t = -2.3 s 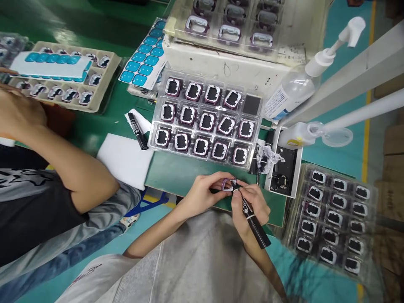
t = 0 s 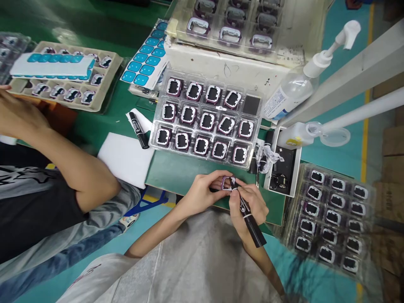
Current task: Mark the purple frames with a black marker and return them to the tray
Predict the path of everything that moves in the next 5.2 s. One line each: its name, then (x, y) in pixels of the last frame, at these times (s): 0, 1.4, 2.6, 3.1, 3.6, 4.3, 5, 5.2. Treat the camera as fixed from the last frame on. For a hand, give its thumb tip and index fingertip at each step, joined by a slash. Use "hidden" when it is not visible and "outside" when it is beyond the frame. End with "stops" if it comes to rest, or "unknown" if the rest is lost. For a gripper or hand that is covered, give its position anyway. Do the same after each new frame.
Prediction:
black marker: (248, 215) (266, 225) (265, 221) (263, 221) (261, 221) (261, 218) stops
purple frame: (232, 98) (232, 98) (234, 94) (235, 70) outside outside outside outside
purple frame: (229, 183) (246, 131) (254, 98) (270, 75) outside outside outside outside
clear plastic tray of frames: (207, 120) (207, 120) (207, 117) (189, 105) outside outside outside outside
left hand: (233, 192)/(234, 177) (247, 147)/(252, 127) (199, 155)/(199, 157) (170, 152)/(164, 162) outside/(193, 10) (221, 38)/(206, 34) (196, 35)/(196, 36) (197, 34)/(196, 33)
right hand: (233, 192)/(233, 192) (253, 201)/(255, 200) (250, 199)/(252, 197) unknown

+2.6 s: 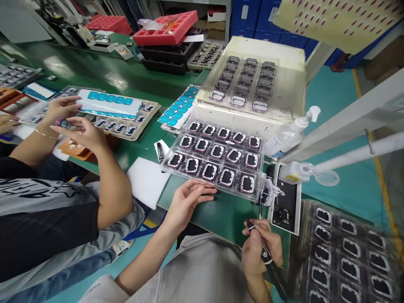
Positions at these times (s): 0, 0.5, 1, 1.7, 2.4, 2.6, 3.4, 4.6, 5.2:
purple frame: (239, 138) (239, 126) (261, 62) (267, 69) (256, 67) (255, 66) (257, 69) (273, 65) hidden
purple frame: (254, 142) (262, 133) (284, 65) (283, 73) (274, 69) (272, 68) (275, 71) (290, 70) hidden
clear plastic tray of frames: (217, 152) (205, 145) (232, 73) (243, 81) (235, 80) (234, 79) (235, 80) (252, 79) (247, 80)
left hand: (208, 183)/(208, 185) (188, 180)/(183, 187) (220, 86)/(214, 94) (231, 103)/(220, 100) (214, 100)/(214, 100) (214, 99)/(214, 98) (214, 102)/(216, 101) (232, 104)/(237, 99) (210, 76)/(204, 83)

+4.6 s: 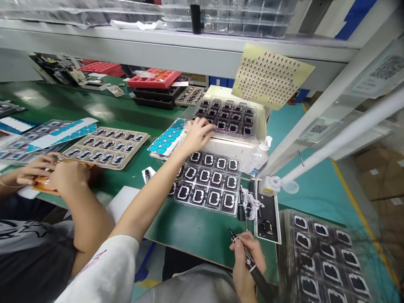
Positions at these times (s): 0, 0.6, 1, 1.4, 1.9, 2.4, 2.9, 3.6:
clear plastic tray of frames: (225, 116) (222, 116) (217, 112) (226, 117) (228, 116) (231, 114) (224, 115) (217, 111)
left hand: (212, 134)/(216, 130) (193, 114)/(189, 119) (198, 116)/(193, 128) (203, 136)/(203, 133) (211, 134)/(210, 132) (229, 135)/(230, 133) (204, 127)/(204, 127) (220, 133)/(219, 129)

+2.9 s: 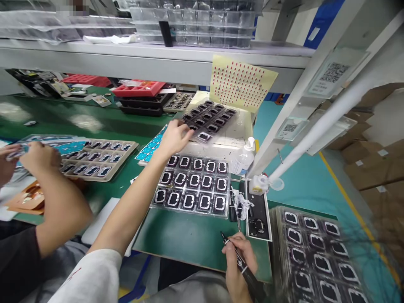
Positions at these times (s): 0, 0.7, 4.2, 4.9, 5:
black marker: (243, 267) (243, 265) (238, 262) (228, 262) (228, 262)
clear plastic tray of frames: (209, 119) (201, 115) (205, 134) stops
clear plastic tray of frames: (209, 122) (202, 118) hidden hidden hidden
purple frame: (160, 196) hidden (204, 230) (207, 235) (207, 235)
left hand: (191, 131)/(191, 131) (207, 136)/(206, 132) (209, 239)/(210, 221) (210, 241)/(212, 228) (210, 241)/(212, 228)
right hand: (227, 246)/(229, 246) (227, 245)/(228, 244) (219, 243)/(222, 240) (211, 242)/(213, 240) (211, 244)/(214, 241)

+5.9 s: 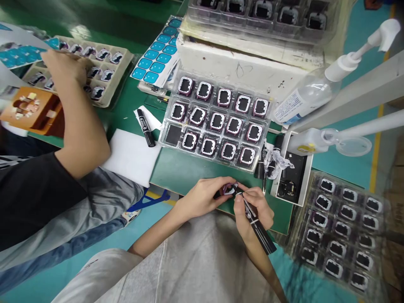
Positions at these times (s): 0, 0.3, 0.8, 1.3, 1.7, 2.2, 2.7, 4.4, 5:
purple frame: (229, 189) (229, 190) (227, 190) (228, 189) (229, 189) (229, 189) (230, 189) (172, 134) (172, 134)
purple frame: (189, 141) (189, 141) (189, 141) (189, 141) (189, 141) (189, 141) (189, 141) (190, 142) (197, 162)
left hand: (231, 195)/(235, 183) (231, 195)/(235, 184) (231, 196)/(235, 183) (231, 196)/(235, 181) (232, 198)/(234, 181) (231, 196)/(235, 181) (233, 200)/(234, 181) (193, 146)/(193, 138) (199, 159)/(199, 149)

